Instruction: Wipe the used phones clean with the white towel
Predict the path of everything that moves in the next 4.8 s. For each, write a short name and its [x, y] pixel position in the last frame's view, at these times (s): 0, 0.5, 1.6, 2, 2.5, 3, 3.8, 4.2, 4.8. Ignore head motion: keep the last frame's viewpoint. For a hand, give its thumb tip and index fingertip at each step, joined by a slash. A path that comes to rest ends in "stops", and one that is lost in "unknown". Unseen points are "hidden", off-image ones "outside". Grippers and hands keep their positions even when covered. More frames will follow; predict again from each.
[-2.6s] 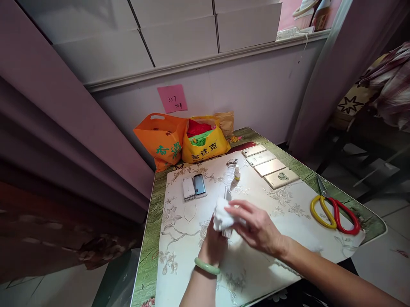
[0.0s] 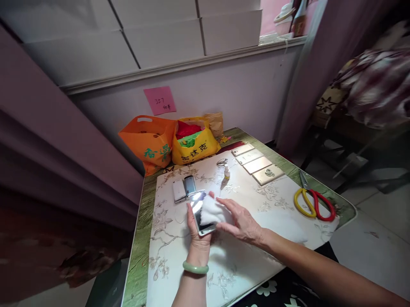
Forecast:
white towel: [259, 225] [245, 226] [245, 226] [245, 226] [245, 226] [245, 226] [245, 226] [245, 226] [255, 234]
white smartphone: [202, 213] [183, 205] [286, 181] [287, 183] [279, 183] [284, 186] stops
yellow and red scissors: [313, 201] [307, 196] [315, 194] [314, 196] [321, 200] stops
white keypad phone: [179, 190] [179, 190] [179, 190] [179, 190] [179, 190] [179, 190] [177, 190] [185, 189] [201, 188]
left hand: [191, 202]/[203, 194] [164, 204]/[180, 190] [299, 188]/[287, 171] [291, 194]/[280, 174] [279, 194]/[270, 182] [210, 187]/[208, 183] [184, 187]/[176, 185] unknown
right hand: [218, 223]/[215, 200] [308, 196]/[315, 191] [326, 198]/[324, 193] [316, 194]/[312, 191] [289, 187]/[284, 186] [246, 217]/[240, 212] [210, 223]/[203, 211] [210, 224]/[203, 210] [215, 244]/[208, 241]

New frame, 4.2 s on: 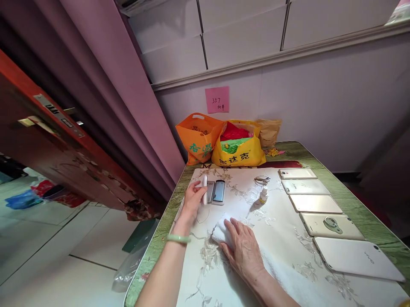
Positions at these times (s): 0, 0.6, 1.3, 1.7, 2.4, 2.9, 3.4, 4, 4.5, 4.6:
white towel: [269, 269] [277, 296] [267, 306] stops
white keypad phone: [213, 192] [228, 203] [233, 212] [234, 212] [238, 214] [237, 216] [239, 217] [229, 212] [228, 212] [235, 215]
small spray bottle: [263, 196] [263, 196] [266, 196] [251, 221] [251, 219] [251, 219] [253, 219] [244, 229] [244, 228] [248, 224]
right hand: [226, 241]/[224, 222] [223, 268]/[218, 259] [257, 198]/[260, 194] [245, 224]/[245, 204] [248, 222]/[247, 203] [249, 222]/[246, 204] [249, 221]/[249, 205] [242, 231]/[236, 213] [244, 229]/[238, 211] [246, 226]/[242, 210]

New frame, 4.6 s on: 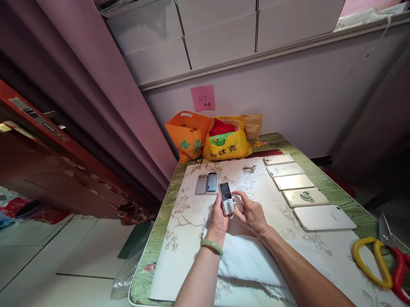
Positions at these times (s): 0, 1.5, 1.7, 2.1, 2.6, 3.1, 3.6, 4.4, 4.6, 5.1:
white keypad phone: [227, 199] [223, 198] [224, 198] [226, 199] [224, 199] [224, 200] [221, 202] [160, 212] [153, 217] [162, 213]
small spray bottle: [238, 204] [234, 209] [240, 202] [243, 194] [244, 185] [247, 173] stops
thin white string loop: hidden hidden hidden hidden hidden hidden hidden [203, 207] [198, 214] [216, 177]
right hand: [237, 207]/[233, 194] [232, 213]/[227, 199] [237, 205]/[234, 192] [240, 200]/[242, 184] [240, 187]/[245, 176] [244, 178]/[247, 171] [234, 207]/[231, 195] [204, 212]/[204, 213] [201, 214]/[201, 217] [216, 174]/[216, 176]

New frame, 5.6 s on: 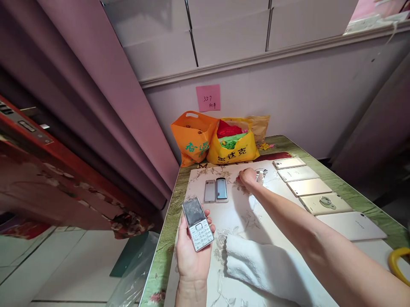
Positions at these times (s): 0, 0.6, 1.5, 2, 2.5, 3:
white towel: [272, 269] [300, 268] [302, 269] [304, 271] [311, 275] [314, 270]
white keypad phone: [197, 223] [221, 215] [246, 224] [247, 225] [247, 226] hidden
left hand: [188, 217]/[198, 206] [211, 208]/[222, 206] [240, 212]/[246, 213] [242, 213]/[249, 216] [242, 210]/[251, 215] unknown
right hand: [235, 168]/[239, 167] [257, 252]/[240, 237] [258, 220]/[249, 212] [255, 230]/[248, 222] [260, 239]/[250, 232] [256, 251]/[249, 238]

